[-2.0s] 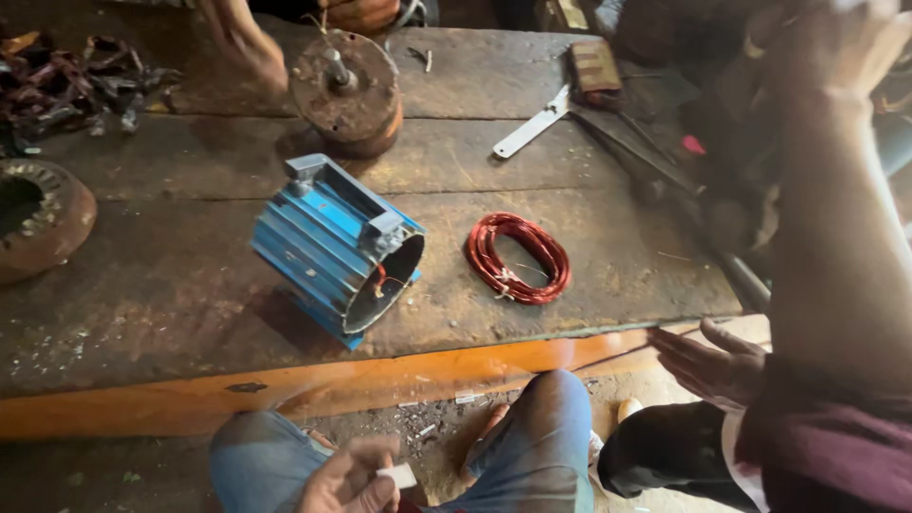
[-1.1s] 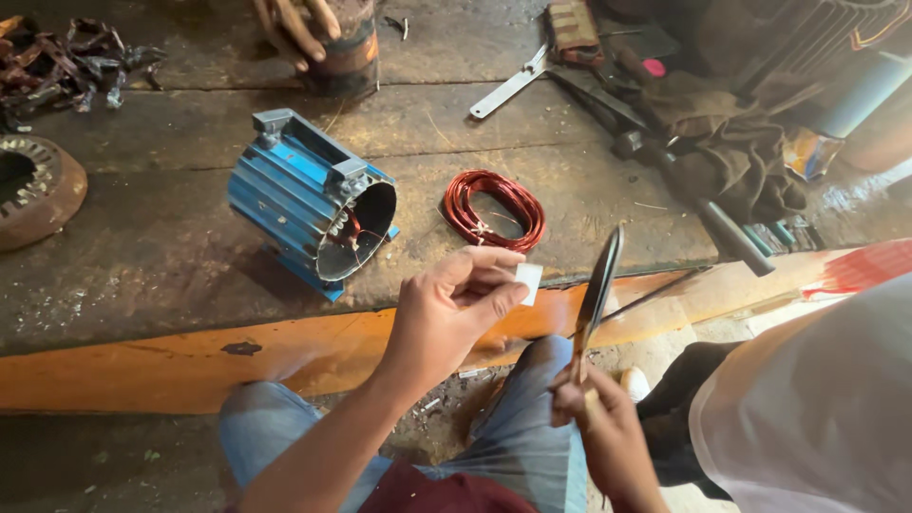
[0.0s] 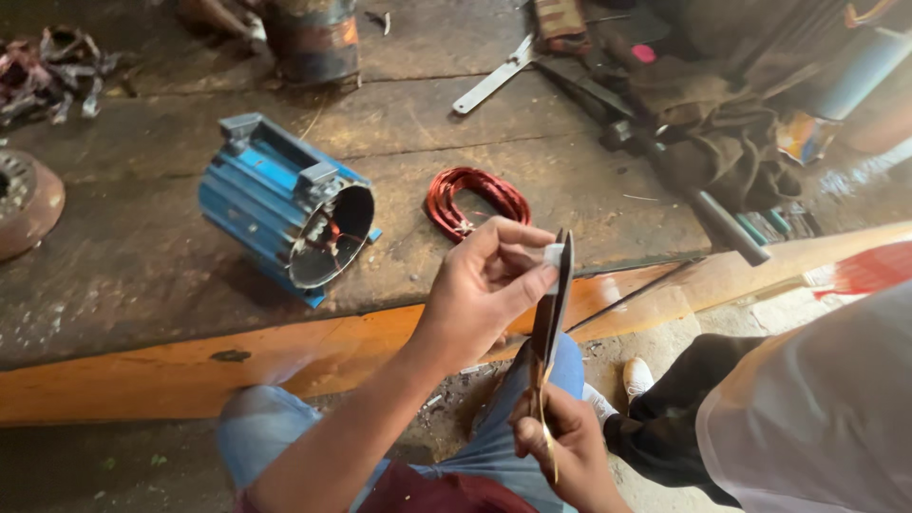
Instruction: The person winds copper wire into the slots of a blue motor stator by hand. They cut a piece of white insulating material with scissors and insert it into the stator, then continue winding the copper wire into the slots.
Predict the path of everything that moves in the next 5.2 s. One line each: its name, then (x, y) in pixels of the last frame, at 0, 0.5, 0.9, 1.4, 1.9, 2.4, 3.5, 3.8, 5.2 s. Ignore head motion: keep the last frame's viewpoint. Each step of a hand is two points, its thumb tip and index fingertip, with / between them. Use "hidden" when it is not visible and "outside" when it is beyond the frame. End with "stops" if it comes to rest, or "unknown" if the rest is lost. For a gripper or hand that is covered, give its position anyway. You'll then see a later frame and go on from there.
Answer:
brass-handled scissors: (547, 349) (622, 158) (566, 145) stops
white insulating paper piece: (553, 262) (582, 128) (523, 288) (430, 386) (410, 392) (339, 300) hidden hidden hidden
left hand: (547, 274)/(544, 245) (580, 127)/(573, 113) (495, 295)/(494, 275) (410, 384)/(416, 371) (388, 391)/(388, 379) (198, 277)/(204, 267) (270, 209)/(275, 193) (272, 208)/(281, 194) (263, 194)/(265, 170)
right hand: (519, 424)/(520, 428) (632, 201)/(651, 204) (557, 283)/(552, 257) (444, 402)/(446, 372) (425, 397)/(424, 375) (363, 313)/(367, 299) (315, 261)/(317, 247) (313, 266)/(324, 253) (365, 240)/(354, 233)

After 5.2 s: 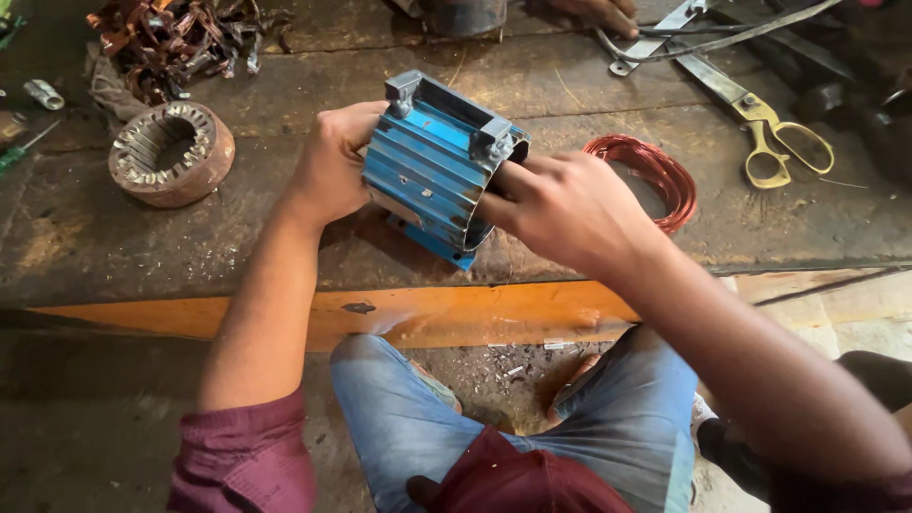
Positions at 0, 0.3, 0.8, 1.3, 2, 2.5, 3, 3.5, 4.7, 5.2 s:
copper wire winding with loose lead: hidden hidden hidden (481, 203) hidden hidden hidden hidden hidden (484, 184)
left hand: (408, 156)/(414, 131) (411, 167)/(414, 144) (407, 161)/(408, 139) (409, 170)/(404, 130) (412, 169)/(408, 136) (402, 164)/(396, 154) (407, 177)/(401, 152) (401, 165)/(393, 153) (410, 156)/(407, 140) (407, 166)/(410, 148)
right hand: (507, 210)/(494, 202) (495, 207)/(491, 193) (486, 205)/(492, 179) (500, 202)/(508, 175) (499, 207)/(506, 180) (504, 213)/(473, 204) (507, 199)/(504, 183) (485, 202)/(496, 185) (471, 208)/(495, 183) (479, 200)/(493, 173)

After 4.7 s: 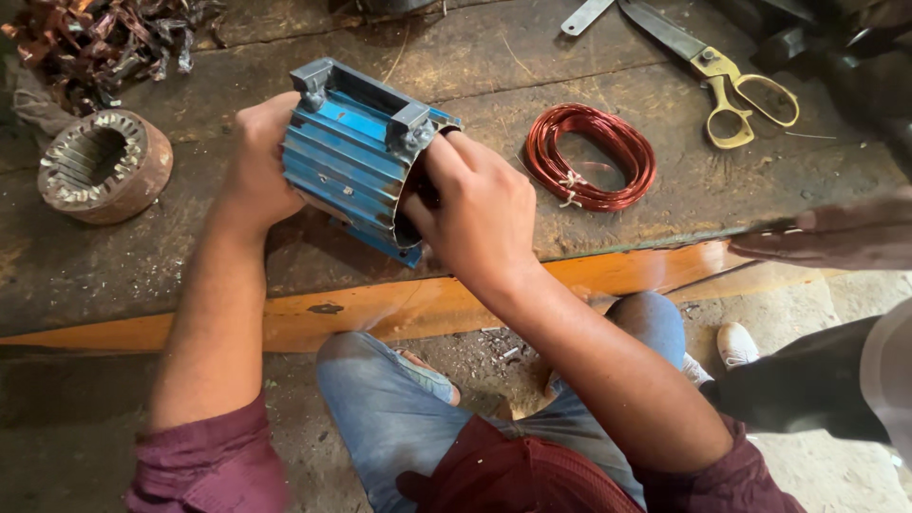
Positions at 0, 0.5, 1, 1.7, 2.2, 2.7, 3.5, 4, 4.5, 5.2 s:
left hand: (345, 142)/(338, 125) (347, 154)/(346, 134) (341, 155)/(334, 143) (358, 149)/(347, 126) (357, 172)/(356, 147) (361, 160)/(359, 148) (363, 163)/(360, 146) (360, 167)/(357, 151) (359, 164)/(357, 143) (373, 169)/(360, 124)
right hand: (411, 192)/(432, 163) (416, 183)/(429, 152) (412, 188)/(445, 161) (421, 192)/(431, 165) (422, 201)/(421, 163) (422, 201)/(416, 154) (425, 199)/(413, 151) (426, 202)/(417, 152) (426, 200)/(420, 152) (426, 204)/(423, 165)

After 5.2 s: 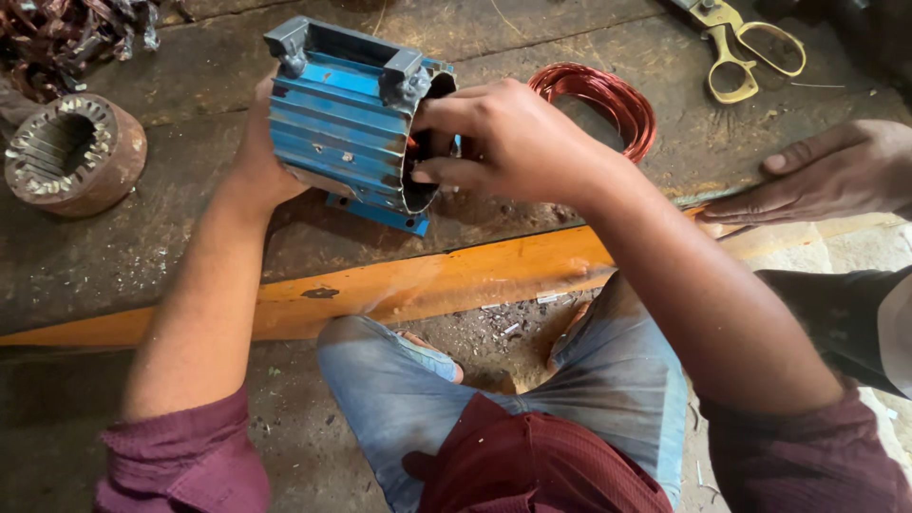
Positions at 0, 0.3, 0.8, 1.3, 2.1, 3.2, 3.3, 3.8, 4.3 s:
left hand: (365, 144)/(349, 97) (364, 119)/(350, 99) (365, 131)/(345, 88) (353, 116)/(330, 90) (356, 131)/(345, 102) (361, 126)/(348, 98) (360, 130)/(345, 89) (365, 129)/(348, 100) (368, 127)/(344, 99)
right hand: (423, 179)/(417, 136) (442, 161)/(428, 142) (445, 163)/(429, 141) (447, 151)/(430, 137) (436, 166)/(420, 122) (430, 177)/(424, 134) (430, 180)/(428, 145) (450, 194)/(427, 132) (453, 197)/(432, 141)

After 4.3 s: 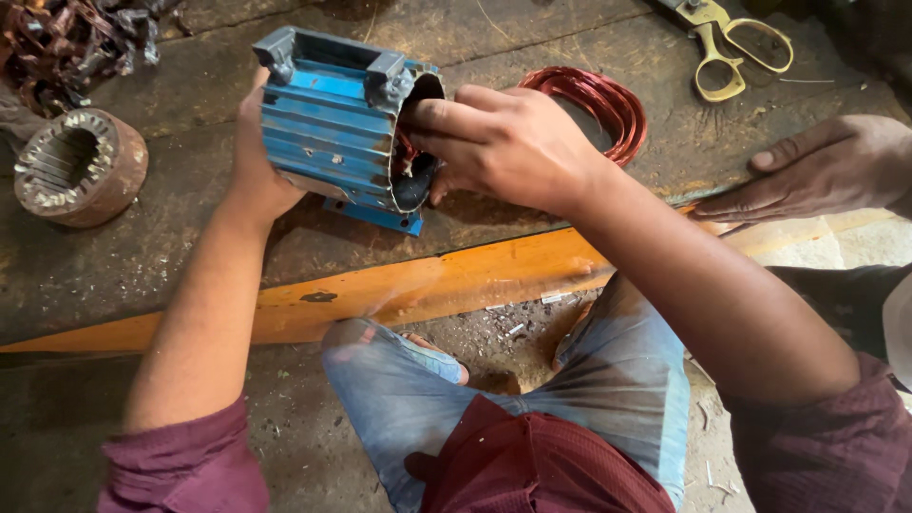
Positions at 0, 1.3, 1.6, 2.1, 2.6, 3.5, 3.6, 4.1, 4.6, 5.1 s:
left hand: (353, 129)/(330, 102) (335, 134)/(330, 123) (339, 137)/(334, 127) (338, 147)/(331, 124) (345, 155)/(336, 122) (358, 143)/(343, 124) (352, 145)/(343, 123) (360, 144)/(323, 85) (344, 161)/(307, 77) (331, 144)/(327, 109)
right hand: (438, 196)/(415, 141) (422, 161)/(418, 120) (424, 171)/(407, 128) (430, 170)/(408, 121) (429, 166)/(411, 122) (452, 218)/(414, 144) (450, 210)/(417, 149) (447, 198)/(422, 137) (429, 152)/(421, 140) (451, 198)/(408, 129)

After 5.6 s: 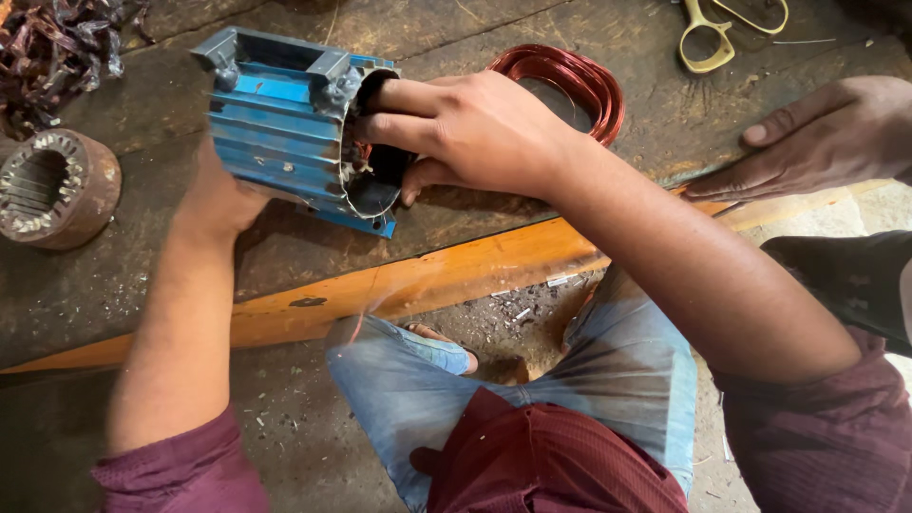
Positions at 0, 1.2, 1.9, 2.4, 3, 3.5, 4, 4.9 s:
blue motor stator housing: (298, 130) (300, 129) (296, 129) (306, 125) (307, 128) (317, 139) (316, 138) (327, 141)
copper wire winding with loose lead: (359, 151) (355, 153) (354, 155) (364, 154) (360, 155) (364, 172) (371, 164) (381, 152)
left hand: (298, 147)/(288, 105) (300, 135)/(292, 119) (289, 158)/(284, 104) (299, 134)/(288, 98) (301, 138)/(297, 107) (308, 138)/(304, 137) (302, 139)/(303, 129) (292, 143)/(289, 115)
right hand: (407, 199)/(366, 127) (409, 202)/(355, 154) (405, 194)/(365, 146) (408, 186)/(384, 147) (400, 196)/(383, 140) (401, 175)/(360, 148) (390, 164)/(367, 143) outside

